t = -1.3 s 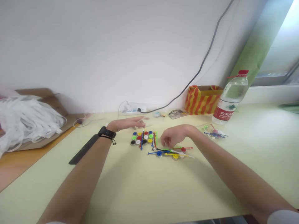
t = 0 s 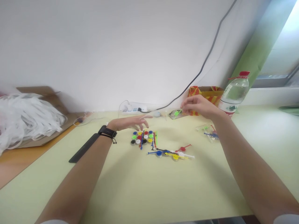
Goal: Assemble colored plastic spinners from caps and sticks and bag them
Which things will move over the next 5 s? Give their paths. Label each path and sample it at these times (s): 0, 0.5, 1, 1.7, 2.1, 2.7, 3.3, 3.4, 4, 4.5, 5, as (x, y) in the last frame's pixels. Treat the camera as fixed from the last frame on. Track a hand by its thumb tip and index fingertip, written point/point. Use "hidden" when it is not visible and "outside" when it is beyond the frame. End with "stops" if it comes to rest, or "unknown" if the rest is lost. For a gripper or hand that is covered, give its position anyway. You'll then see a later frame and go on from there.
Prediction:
clear plastic bag: (149, 122) (155, 121) (159, 121) (161, 121) (162, 121) (161, 120) (156, 113) (156, 113) (158, 116) (168, 118) (169, 119)
green plastic spinner: (177, 113) (168, 111) (169, 112) (168, 113) (154, 131) (154, 130) (152, 127) (151, 126) (152, 123) (158, 121) (161, 122)
red plastic spinner: (183, 149) (183, 149) (183, 149) (183, 149) (183, 149) (183, 149) (182, 149) (179, 145) (180, 118) (184, 97) (179, 104)
left hand: (146, 120)/(153, 117) (148, 120)/(158, 119) (152, 123)/(162, 120) (151, 120)/(162, 118) (152, 119)/(165, 119) (152, 119)/(165, 121) (147, 108)/(161, 118) (148, 109)/(159, 118) (154, 119)/(155, 119) (165, 126)/(164, 124) (168, 127)/(166, 123)
right hand: (181, 109)/(182, 111) (176, 108)/(175, 108) (176, 107)/(175, 107) (176, 107)/(174, 108) (169, 106)/(170, 114) (174, 119)/(172, 116) (186, 152)/(184, 149) (185, 150)/(183, 148) (180, 118)/(184, 121) (189, 93)/(190, 94) (185, 99)/(184, 100)

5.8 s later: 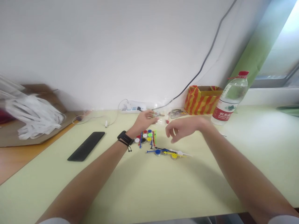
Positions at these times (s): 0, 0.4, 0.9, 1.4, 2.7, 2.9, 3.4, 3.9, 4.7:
clear plastic bag: (161, 114) (162, 114) (162, 115) (166, 119) (161, 114) (161, 115) (163, 116) stops
red plastic spinner: (167, 121) (167, 122) (167, 124) (167, 130) (165, 125) (165, 126) (166, 127) (167, 128) (165, 126)
white plastic spinner: (180, 153) (180, 153) (179, 142) (181, 101) (165, 121) (165, 123) hidden hidden hidden
blue plastic spinner: (158, 152) (158, 152) (158, 152) (158, 152) (158, 152) (157, 153) (161, 135) (180, 90) (173, 102)
black plastic spinner: (165, 150) (165, 150) (165, 150) (165, 150) (165, 150) (164, 151) (168, 138) (178, 98) (172, 111)
left hand: (160, 119)/(157, 115) (160, 119)/(158, 115) (160, 121)/(158, 116) (162, 125)/(160, 122) (161, 122)/(159, 118) (161, 122)/(160, 119) (161, 124)/(160, 120) (162, 124)/(161, 121) (160, 122)/(159, 119)
right hand: (173, 145)/(171, 140) (176, 151)/(173, 148) (178, 141)/(177, 141) (187, 99)/(189, 100) (168, 151)/(164, 144) (162, 161)/(163, 153) (170, 143)/(170, 138) (176, 97)/(182, 98) (173, 110)/(178, 107)

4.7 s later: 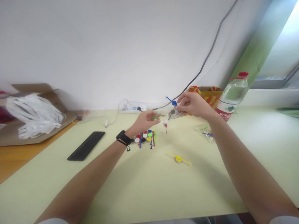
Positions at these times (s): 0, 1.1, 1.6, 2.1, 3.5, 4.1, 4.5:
clear plastic bag: (164, 117) (168, 119) (167, 117) (168, 118) (163, 128) (163, 129) (169, 134)
green plastic spinner: (156, 118) (158, 120) (158, 117) (163, 122) hidden hidden hidden
blue plastic spinner: (174, 103) (181, 106) (170, 118) (167, 122) hidden (162, 129) (169, 135)
black plastic spinner: (173, 111) (170, 126) (169, 124) (171, 127) (166, 129) (171, 134) (173, 137)
yellow plastic spinner: (178, 159) (178, 159) (178, 159) (178, 159) (178, 159) (171, 143) (177, 112)
left hand: (161, 122)/(160, 119) (164, 125)/(162, 121) (164, 121)/(163, 117) (168, 128)/(168, 118) (169, 127)/(166, 126) (170, 134)/(170, 127) (175, 140)/(174, 131)
right hand: (174, 110)/(179, 107) (180, 100)/(182, 100) (174, 110)/(177, 112) (174, 110)/(175, 112) (175, 137)/(179, 135) (178, 150)/(175, 148) (181, 118)/(181, 118)

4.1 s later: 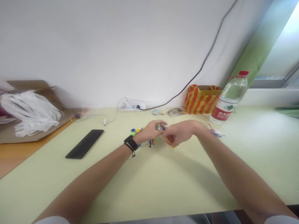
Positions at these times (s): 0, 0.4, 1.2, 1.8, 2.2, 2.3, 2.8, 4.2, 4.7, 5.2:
clear plastic bag: (162, 128) (168, 133) (167, 128) (167, 128) (167, 129) (168, 130) (168, 130) (167, 132) (167, 132) (166, 135)
green plastic spinner: hidden hidden (163, 135) (163, 134) (163, 135) (164, 135) (164, 135) (163, 136) (163, 136) (160, 147)
blue plastic spinner: (160, 128) (168, 134) (168, 132) (168, 132) (168, 133) (169, 133) (170, 134) (168, 134) stops
black plastic spinner: (169, 132) (172, 135) (172, 134) (172, 134) (173, 134) (174, 135) (174, 137) hidden hidden hidden
yellow plastic spinner: (169, 142) (176, 111) (170, 110) (172, 106) (170, 115) (169, 118) (173, 132) (171, 133) (170, 133) (169, 143)
left hand: (168, 133)/(169, 125) (174, 139)/(172, 129) (165, 117)/(166, 114) (167, 121)/(169, 117) (167, 122)/(169, 124) (167, 122)/(170, 123) (166, 122)/(167, 124) (165, 122)/(167, 124) (165, 123)/(166, 125) (171, 129)/(169, 124)
right hand: (176, 148)/(173, 147) (179, 116)/(180, 117) (172, 110)/(174, 115) (173, 104)/(173, 108) (172, 116)/(171, 119) (172, 119)/(171, 122) (170, 115)/(171, 119) (175, 134)/(168, 132) (176, 138)/(174, 138) (180, 105)/(180, 106)

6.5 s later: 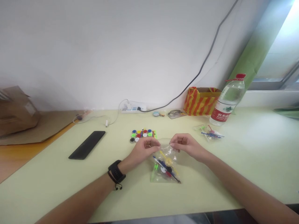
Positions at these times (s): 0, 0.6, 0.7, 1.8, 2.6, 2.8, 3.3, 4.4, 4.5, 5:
clear plastic bag: (166, 164) (165, 159) (165, 159) (164, 165) (164, 159) (164, 159) (164, 154) (163, 152) (163, 152) (162, 155)
green plastic spinner: (156, 167) (156, 163) (156, 162) (155, 168) (156, 162) (156, 162) (156, 158) stops
red plastic spinner: (169, 174) (168, 169) (168, 168) (167, 175) (167, 167) (167, 167) (167, 164) (166, 159) (166, 160) (165, 163)
white plastic spinner: (163, 169) (163, 165) (163, 164) (162, 170) (162, 164) (162, 163) (162, 160) (161, 156) (162, 157) (161, 159)
blue plastic spinner: (162, 164) (163, 159) (162, 159) (161, 165) (161, 158) (161, 157) (161, 155) stops
black plastic spinner: (169, 169) (169, 165) (169, 164) (168, 170) (168, 163) (168, 162) (168, 160) (167, 156) (167, 157) (166, 159)
yellow plastic spinner: (168, 161) (168, 157) (168, 157) (167, 161) (167, 156) (167, 156) (167, 153) stops
left hand: (161, 149)/(161, 148) (157, 141)/(158, 139) (155, 140)/(158, 139) (161, 145)/(161, 146) (158, 142)/(158, 141) (158, 142)/(158, 141) (156, 140)/(157, 138) (155, 139)/(156, 137) (155, 140)/(156, 138) (158, 142)/(159, 140)
right hand: (171, 146)/(172, 147) (175, 142)/(170, 141) (175, 141)/(170, 142) (166, 144)/(168, 149) (170, 142)/(170, 141) (170, 141)/(170, 142) (173, 140)/(169, 138) (173, 139)/(169, 137) (171, 139)/(169, 136) (168, 141)/(167, 141)

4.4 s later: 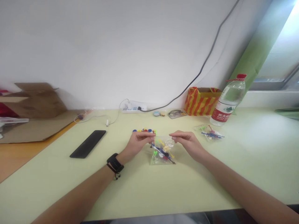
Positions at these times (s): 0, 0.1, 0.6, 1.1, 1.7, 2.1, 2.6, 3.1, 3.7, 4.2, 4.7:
clear plastic bag: (163, 151) (163, 150) (162, 153) (162, 152) (163, 150) (163, 153) (166, 161) (164, 166) (167, 165) (198, 125) (207, 130)
green plastic spinner: (155, 154) (155, 154) (154, 156) (155, 154) (156, 152) (156, 154) (158, 162) (157, 165) (158, 165) hidden hidden
red plastic spinner: (165, 158) (166, 159) (165, 161) (165, 159) (165, 156) (166, 160) (168, 168) (168, 172) (169, 170) hidden hidden
white plastic spinner: (161, 155) (161, 155) (160, 158) (161, 156) (161, 153) (162, 156) (164, 164) (163, 168) (164, 167) hidden hidden
blue plastic spinner: (160, 151) (160, 150) (160, 153) (160, 151) (161, 148) (161, 151) (163, 159) (162, 162) (164, 161) hidden hidden
black plastic spinner: (166, 155) (167, 155) (166, 158) (166, 155) (166, 152) (167, 156) (170, 164) (169, 168) (170, 167) hidden hidden
yellow plastic spinner: (166, 149) (166, 149) (166, 151) (165, 149) (166, 147) (167, 150) (169, 156) (168, 160) (169, 159) hidden hidden
left hand: (155, 138)/(156, 136) (155, 138)/(156, 137) (158, 140)/(158, 139) (157, 141)/(158, 137) (156, 140)/(157, 139) (159, 143)/(160, 140) (163, 149)/(162, 152) (164, 152)/(165, 153) (162, 150)/(155, 154) (165, 156)/(159, 160) (162, 152)/(157, 157)
right hand: (173, 138)/(169, 136) (171, 138)/(169, 135) (168, 140)/(167, 140) (169, 141)/(167, 138) (171, 139)/(168, 139) (168, 141)/(165, 143) (164, 147)/(167, 152) (165, 151)/(168, 158) (167, 151)/(167, 155) (189, 129)/(187, 131) (190, 135)/(184, 132)

